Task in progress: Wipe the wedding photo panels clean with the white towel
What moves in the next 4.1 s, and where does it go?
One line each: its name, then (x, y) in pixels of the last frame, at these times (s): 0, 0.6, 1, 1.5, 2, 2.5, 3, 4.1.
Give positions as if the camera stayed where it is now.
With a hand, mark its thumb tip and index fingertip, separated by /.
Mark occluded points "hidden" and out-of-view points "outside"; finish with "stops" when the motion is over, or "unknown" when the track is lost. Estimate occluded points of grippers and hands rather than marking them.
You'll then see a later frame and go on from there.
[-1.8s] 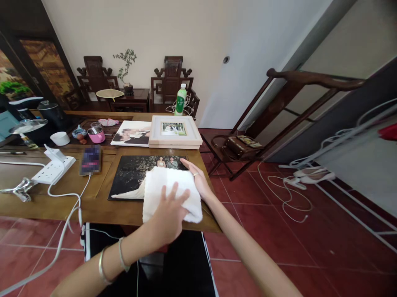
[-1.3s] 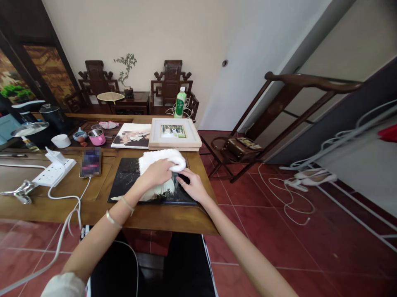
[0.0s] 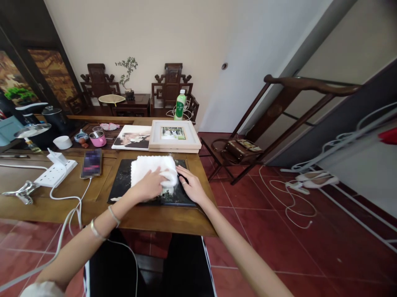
white towel: (154, 172) (153, 197) (155, 162) (154, 202) (151, 164) (149, 185) (143, 174) (135, 199)
left hand: (156, 185)/(170, 183) (149, 216)/(167, 219) (160, 171)/(169, 172) (154, 223)/(168, 225) (155, 174)/(166, 172) (146, 204)/(163, 204) (146, 188)/(158, 185) (130, 221)/(148, 221)

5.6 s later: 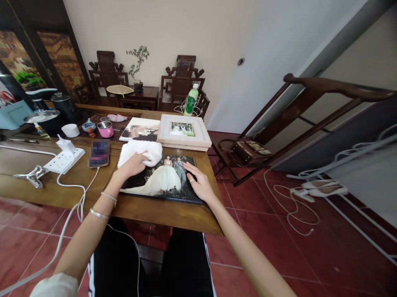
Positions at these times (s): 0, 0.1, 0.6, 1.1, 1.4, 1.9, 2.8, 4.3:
white towel: (140, 154) (136, 157) (128, 181) (130, 184) (132, 187) (144, 156) (162, 165) (163, 179)
left hand: (141, 164)/(151, 167) (134, 168)/(145, 171) (124, 199)/(139, 201) unknown

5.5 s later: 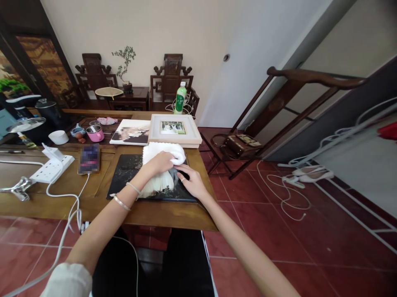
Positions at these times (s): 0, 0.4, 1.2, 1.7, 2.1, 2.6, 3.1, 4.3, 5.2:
white towel: (163, 156) (153, 157) (152, 181) (153, 176) (152, 180) (151, 171) (151, 167) (144, 156) (134, 155)
left hand: (168, 163)/(173, 167) (157, 166)/(166, 165) (156, 199)/(167, 199) (156, 196)/(167, 194) (156, 196)/(167, 196) (155, 190)/(166, 188) (154, 179)/(165, 178) (150, 166)/(158, 164) (139, 165)/(148, 163)

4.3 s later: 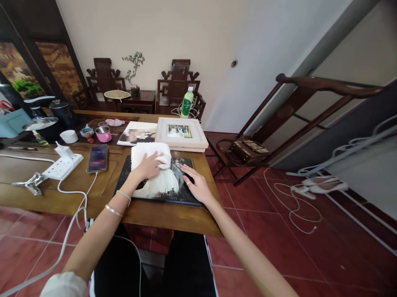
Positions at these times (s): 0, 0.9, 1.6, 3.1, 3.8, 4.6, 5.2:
white towel: (151, 158) (141, 156) (149, 165) (140, 197) (134, 177) (128, 168) (126, 173)
left hand: (156, 167)/(164, 166) (146, 166)/(154, 164) (153, 181)/(163, 180) (134, 217)/(154, 221) (131, 191)/(144, 195) (129, 181)/(138, 182) (132, 183)/(144, 181)

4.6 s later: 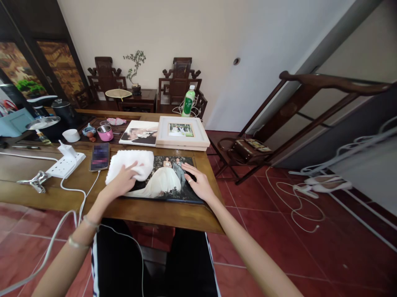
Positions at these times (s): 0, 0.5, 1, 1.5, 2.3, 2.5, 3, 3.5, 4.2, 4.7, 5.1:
white towel: (130, 167) (128, 171) (144, 165) (156, 159) (172, 171) (177, 196) (159, 171) (162, 186) (159, 201) (157, 157) (150, 198)
left hand: (131, 179)/(140, 180) (134, 181)/(146, 179) (151, 176)/(161, 175) (169, 165)/(173, 167) (181, 187)/(188, 183) (185, 221)/(191, 218) (164, 185)/(174, 184) (163, 206)/(175, 209) (163, 226)/(169, 228) (163, 164)/(170, 164) (151, 222)/(161, 229)
right hand: (185, 174)/(179, 167) (185, 174)/(179, 167) (185, 174)/(179, 167) (185, 175)/(179, 167) (196, 165)/(190, 159) (194, 165)/(186, 160) (186, 174)/(181, 165) stops

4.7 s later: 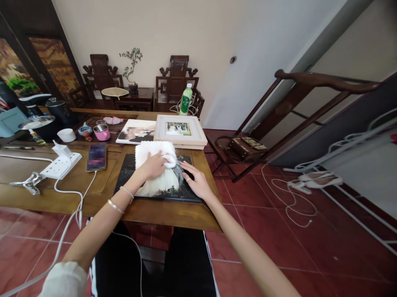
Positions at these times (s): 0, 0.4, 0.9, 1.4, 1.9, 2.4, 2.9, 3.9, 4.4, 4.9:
white towel: (155, 156) (148, 198) (148, 154) (146, 198) (147, 155) (149, 208) (142, 155) (134, 158) (128, 184) (131, 181)
left hand: (161, 163)/(168, 163) (149, 222)/(160, 229) (153, 161)/(162, 161) (144, 223)/(159, 228) (154, 163)/(162, 164) (150, 235)/(162, 241) (148, 165)/(158, 164) (134, 171)/(145, 171) (122, 204)/(135, 208) unknown

